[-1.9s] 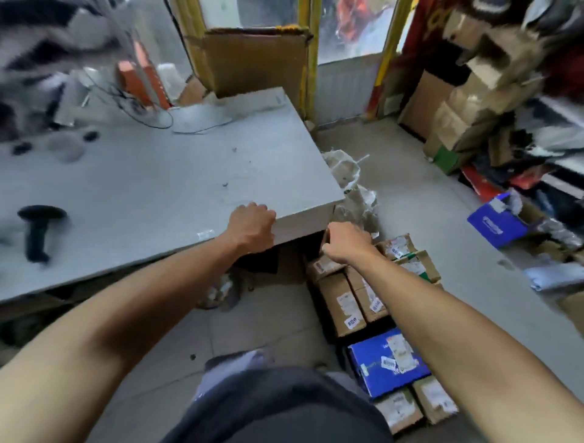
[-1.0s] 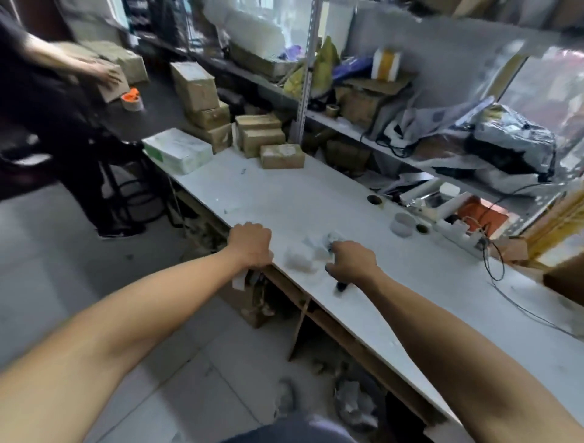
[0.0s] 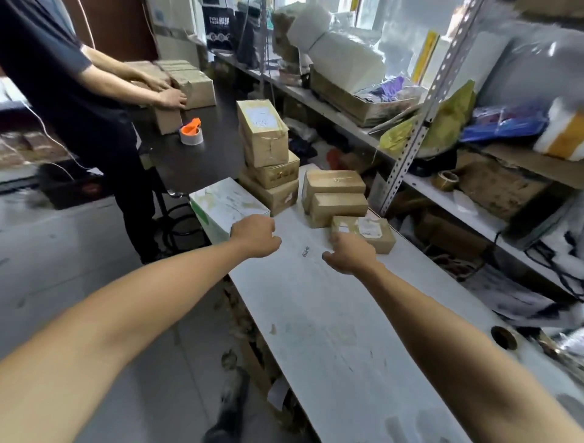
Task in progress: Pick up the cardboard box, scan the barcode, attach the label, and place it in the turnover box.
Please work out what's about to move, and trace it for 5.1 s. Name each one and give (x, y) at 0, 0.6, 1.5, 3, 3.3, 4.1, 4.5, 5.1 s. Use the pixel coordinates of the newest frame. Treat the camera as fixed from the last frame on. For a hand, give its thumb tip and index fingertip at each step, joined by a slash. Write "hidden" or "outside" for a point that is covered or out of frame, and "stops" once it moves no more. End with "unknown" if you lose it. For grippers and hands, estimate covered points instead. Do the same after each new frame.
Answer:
long cardboard box with handwritten shipping label: (263, 132) (257, 121) (303, 138) (427, 348) (428, 322) (406, 328) (398, 318) (394, 318)
black barcode scanner: hidden hidden hidden outside (555, 367) (564, 370) outside outside
left hand: (275, 235)/(270, 231) (252, 122)/(234, 123) (286, 154)/(280, 149) (409, 363)/(393, 320) (420, 338)/(395, 299) (398, 328)/(386, 315) (383, 339)/(378, 305) (404, 419)/(419, 384)
right hand: (326, 250)/(332, 242) (273, 126)/(287, 121) (300, 157)/(309, 162) outside (545, 370)/(522, 362) (542, 370)/(545, 381) outside (444, 439)/(448, 431)

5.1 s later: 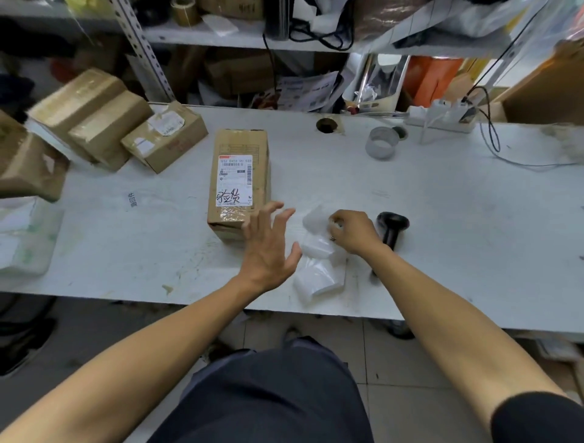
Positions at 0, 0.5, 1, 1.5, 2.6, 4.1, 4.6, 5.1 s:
long cardboard box with handwritten shipping label: (239, 183) (239, 183) (239, 183) (239, 183) (248, 158) outside outside outside
white label roll with trailing backing paper: (332, 225) (317, 211) (308, 228) (288, 249) stops
white sticker with black characters: hidden hidden (303, 233) (258, 214) (250, 181) outside outside outside
left hand: (297, 243)/(288, 212) (315, 220)/(312, 210) (296, 218)/(293, 235) (242, 210)/(223, 224) (229, 201)/(225, 162) outside outside outside
right hand: (331, 226)/(331, 218) (322, 213)/(315, 214) (306, 222)/(317, 227) (271, 228)/(287, 212) (243, 201)/(269, 178) outside outside outside

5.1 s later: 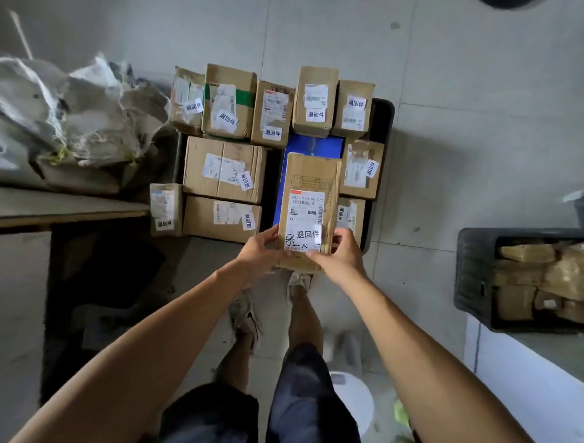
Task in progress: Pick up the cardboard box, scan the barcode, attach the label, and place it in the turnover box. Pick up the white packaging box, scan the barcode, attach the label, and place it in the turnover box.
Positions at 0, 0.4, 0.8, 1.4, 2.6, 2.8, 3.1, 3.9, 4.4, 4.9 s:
long cardboard box with handwritten shipping label: (308, 211) (286, 184) (282, 182) (269, 198) hidden hidden hidden hidden hidden hidden
white sticker with black characters: (308, 235) (286, 203) (281, 203) (265, 218) hidden hidden hidden hidden hidden hidden
left hand: (294, 254)/(286, 224) (275, 221)/(273, 201) (269, 219)/(267, 198) (249, 237)/(246, 219) outside outside outside outside outside outside
right hand: (306, 252)/(330, 234) (287, 215)/(302, 203) (283, 218)/(297, 202) (298, 239)/(301, 225) outside outside outside outside outside outside

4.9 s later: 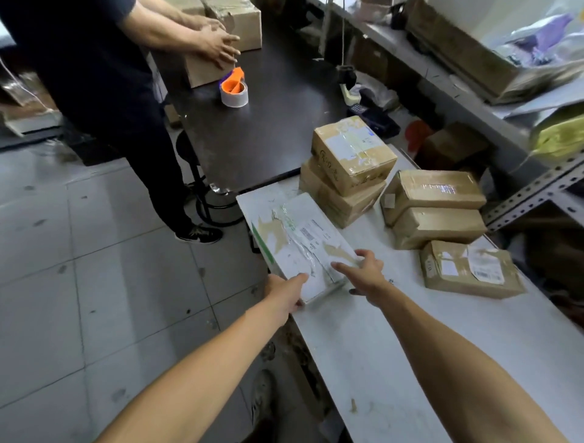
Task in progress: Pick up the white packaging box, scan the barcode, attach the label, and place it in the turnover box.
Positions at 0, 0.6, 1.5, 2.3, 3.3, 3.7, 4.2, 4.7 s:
white and green packaging box: (303, 248) (410, 359) outside (583, 441) (479, 411) (463, 411) stops
left hand: (306, 273)/(284, 280) (437, 435)/(409, 413) outside outside outside outside outside outside
right hand: (332, 263)/(352, 253) (482, 406)/(477, 394) outside outside outside outside outside outside

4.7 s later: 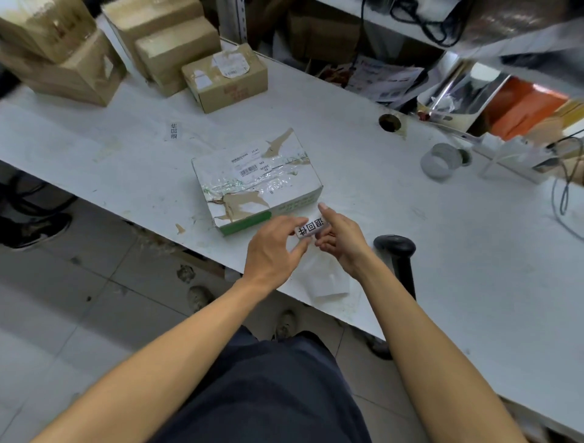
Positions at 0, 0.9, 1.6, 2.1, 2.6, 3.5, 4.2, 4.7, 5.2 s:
white label roll with trailing backing paper: (312, 227) (304, 236) (302, 249) stops
white and green packaging box: (257, 181) (257, 181) (257, 181) (257, 180) (313, 180) outside outside outside outside
white sticker with black characters: (311, 227) (272, 217) (248, 213) (274, 186) (326, 203) outside outside outside outside
left hand: (308, 237)/(305, 217) (258, 212)/(268, 219) (245, 207)/(234, 208) (219, 189)/(198, 178) (262, 193)/(266, 162) outside outside outside outside
right hand: (318, 207)/(315, 222) (296, 243)/(311, 235) (259, 206)/(247, 190) (284, 178)/(316, 162) (355, 215)/(379, 205) outside outside outside outside

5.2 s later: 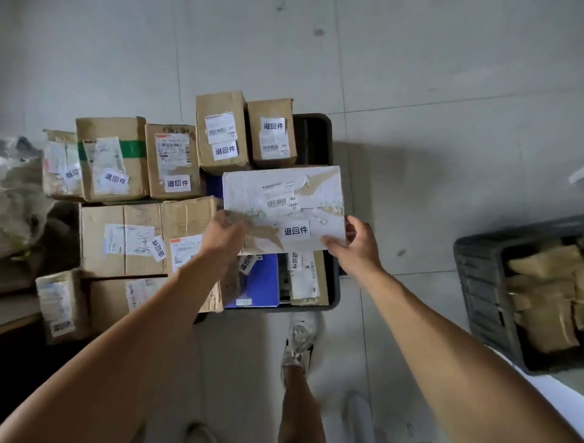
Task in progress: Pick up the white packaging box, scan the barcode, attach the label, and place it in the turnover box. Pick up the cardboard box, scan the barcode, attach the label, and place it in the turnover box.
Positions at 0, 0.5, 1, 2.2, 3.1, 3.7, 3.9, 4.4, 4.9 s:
white and green packaging box: (284, 209) (271, 194) (135, 410) hidden hidden hidden hidden hidden hidden
white sticker with black characters: (296, 230) (286, 213) hidden hidden hidden hidden hidden hidden hidden
left hand: (244, 223)/(248, 220) (245, 230)/(248, 220) outside unknown
right hand: (322, 239)/(344, 220) (321, 230)/(322, 212) outside unknown

